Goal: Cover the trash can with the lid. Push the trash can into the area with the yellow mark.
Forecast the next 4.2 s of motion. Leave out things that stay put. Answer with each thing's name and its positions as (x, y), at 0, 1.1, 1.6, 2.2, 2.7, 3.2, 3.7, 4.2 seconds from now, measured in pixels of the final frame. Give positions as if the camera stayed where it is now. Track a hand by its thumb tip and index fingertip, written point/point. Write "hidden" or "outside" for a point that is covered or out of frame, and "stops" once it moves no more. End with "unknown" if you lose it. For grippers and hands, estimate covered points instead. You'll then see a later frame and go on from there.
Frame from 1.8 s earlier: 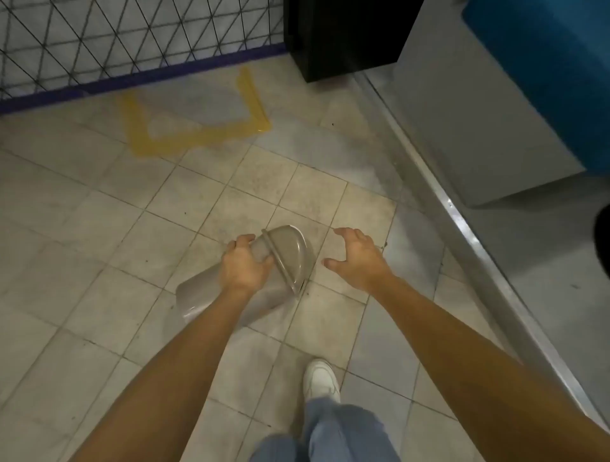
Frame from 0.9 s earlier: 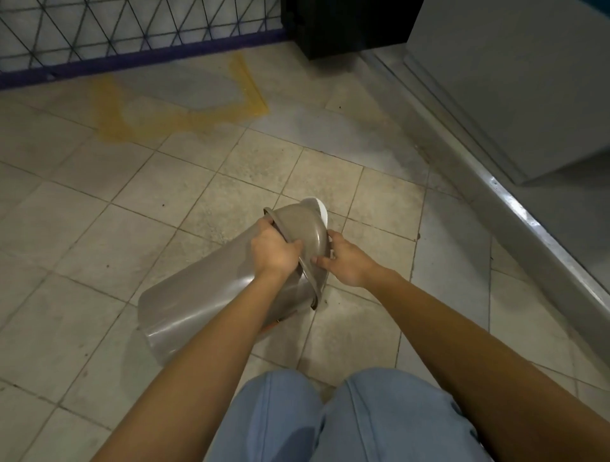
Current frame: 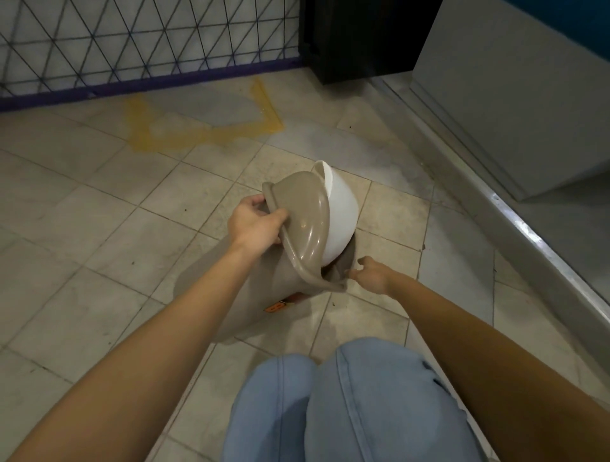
beige trash can with white swing lid: (281, 252) (289, 243) (278, 246) (277, 248) (269, 233) (261, 202) (258, 175) (257, 152)
left hand: (285, 209)/(265, 194) (236, 219)/(232, 204) (214, 245)/(215, 222) (225, 264)/(207, 210) (260, 280)/(202, 203) (250, 243)/(201, 190) (245, 214)/(202, 166) (243, 188)/(206, 147)
right hand: (342, 268)/(362, 257) (343, 262)/(344, 257) (321, 266)/(332, 257) (319, 292)/(331, 201) (309, 273)/(328, 184) (297, 237)/(312, 176) (289, 207)/(304, 157) (284, 182)/(298, 137)

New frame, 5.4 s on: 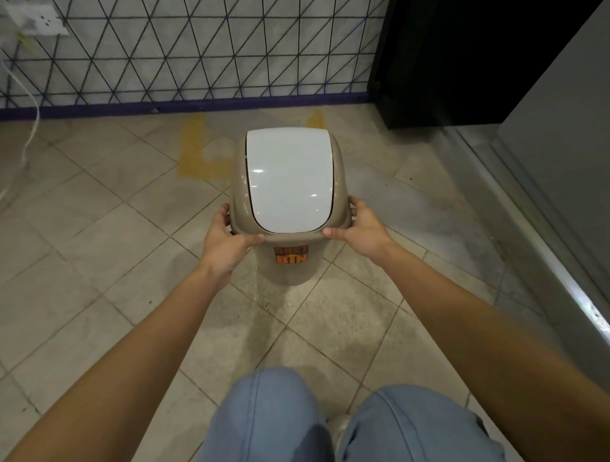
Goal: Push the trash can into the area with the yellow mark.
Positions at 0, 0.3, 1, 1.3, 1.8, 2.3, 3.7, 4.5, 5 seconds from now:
beige trash can with white swing lid: (289, 204) (286, 194) (278, 166) (275, 156) (261, 143) (251, 119) (255, 91) (253, 74) (245, 63)
left hand: (264, 240)/(233, 203) (261, 227)/(232, 193) (256, 195)/(224, 168) (252, 187)/(224, 161) (239, 169)/(210, 146) (230, 144)/(203, 109) (243, 108)/(218, 89) (241, 91)/(218, 73) (236, 79)/(215, 62)
right hand: (321, 232)/(346, 196) (317, 218)/(340, 184) (307, 187)/(331, 159) (303, 176)/(326, 148) (288, 162)/(310, 137) (277, 143)/(297, 99) (274, 110)/(294, 70) (270, 93)/(289, 62) (263, 84)/(280, 54)

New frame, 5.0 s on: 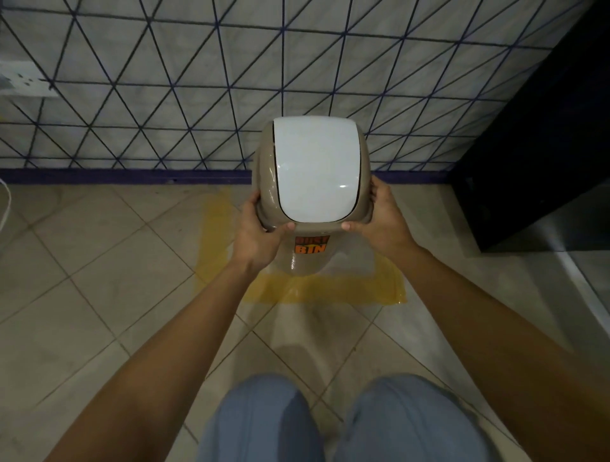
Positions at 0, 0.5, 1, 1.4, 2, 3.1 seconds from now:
beige trash can with white swing lid: (313, 192) (311, 165) (308, 150) stops
left hand: (297, 224)/(266, 186) (295, 192)/(257, 164) (287, 174)/(256, 148) (287, 171)/(254, 144) (286, 172)/(253, 144) (293, 164)/(267, 139)
right hand: (337, 226)/(364, 176) (336, 194)/(362, 154) (331, 175)/(357, 138) (330, 171)/(355, 137) (337, 172)/(352, 137) (332, 162)/(365, 125)

